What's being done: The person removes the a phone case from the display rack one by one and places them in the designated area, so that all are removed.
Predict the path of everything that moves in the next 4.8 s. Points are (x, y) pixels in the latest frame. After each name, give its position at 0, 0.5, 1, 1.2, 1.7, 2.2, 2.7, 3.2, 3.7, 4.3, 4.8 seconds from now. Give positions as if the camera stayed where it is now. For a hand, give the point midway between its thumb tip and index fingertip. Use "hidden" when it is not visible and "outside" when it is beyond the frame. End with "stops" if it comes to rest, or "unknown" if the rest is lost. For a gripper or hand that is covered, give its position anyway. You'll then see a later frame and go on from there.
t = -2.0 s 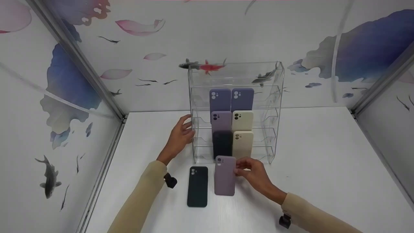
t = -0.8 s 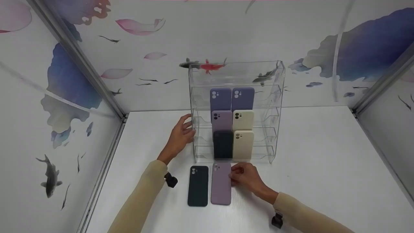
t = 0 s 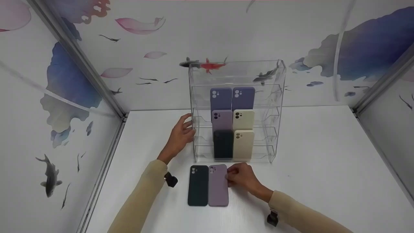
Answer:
right hand: (229, 175) (228, 176) (233, 168) (236, 164) (245, 155) (255, 144) (263, 128) (265, 113) (263, 106) (259, 101) (259, 98)

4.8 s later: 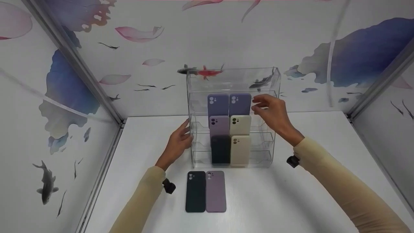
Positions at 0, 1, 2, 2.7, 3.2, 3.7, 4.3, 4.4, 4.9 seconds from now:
blue-purple phone case: (240, 104) (240, 104) (240, 105) (248, 99) (253, 97) (253, 108) (254, 118) (255, 119) (257, 124)
right hand: (255, 104) (252, 102) (252, 104) (261, 95) (268, 94) (269, 105) (269, 115) (270, 116) (272, 121)

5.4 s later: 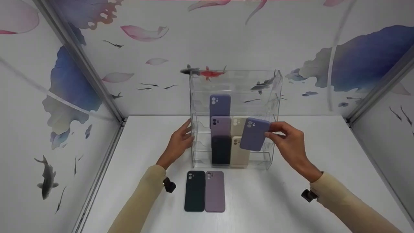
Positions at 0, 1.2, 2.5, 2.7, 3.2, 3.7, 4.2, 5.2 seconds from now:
blue-purple phone case: (254, 135) (252, 154) (245, 171) (243, 174) (240, 183) (239, 188) (238, 191) (235, 191)
right hand: (269, 132) (265, 150) (257, 165) (254, 167) (251, 172) (249, 176) (248, 179) (245, 180)

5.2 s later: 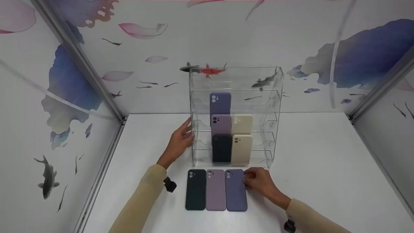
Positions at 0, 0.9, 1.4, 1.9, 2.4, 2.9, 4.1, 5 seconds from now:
right hand: (246, 178) (249, 164) (255, 152) (257, 139) (254, 127) (250, 119) (241, 109) (236, 104)

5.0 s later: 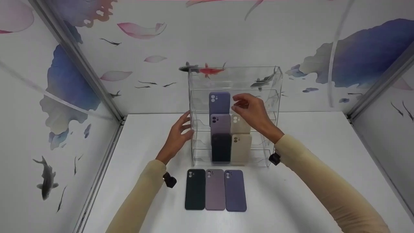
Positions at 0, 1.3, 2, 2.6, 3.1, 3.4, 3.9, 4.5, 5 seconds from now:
blue-purple phone case: (219, 103) (220, 106) (229, 98) (237, 93) (241, 102) (245, 109) (250, 119) (253, 132) (255, 143)
right hand: (235, 104) (231, 104) (242, 94) (252, 89) (256, 98) (260, 105) (265, 115) (267, 129) (268, 138)

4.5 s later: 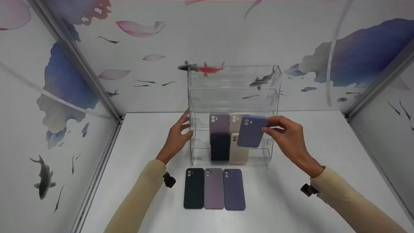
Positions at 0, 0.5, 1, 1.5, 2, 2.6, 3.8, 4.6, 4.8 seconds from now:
dark green phone case: (194, 188) (194, 188) (194, 188) (194, 188) (194, 188) (194, 188) (192, 189) (183, 190) (183, 189)
lilac phone case: (214, 188) (214, 188) (214, 188) (214, 188) (214, 188) (214, 188) (212, 188) (203, 190) (203, 189)
blue-purple phone case: (234, 190) (234, 190) (234, 190) (234, 190) (234, 190) (234, 190) (232, 190) (223, 190) (223, 191)
blue-purple phone case: (252, 131) (254, 142) (256, 151) (256, 160) (258, 168) (257, 184) (252, 190) (243, 191) (243, 191)
right hand: (266, 127) (267, 137) (269, 146) (268, 154) (269, 162) (267, 171) (260, 178) (253, 179) (253, 179)

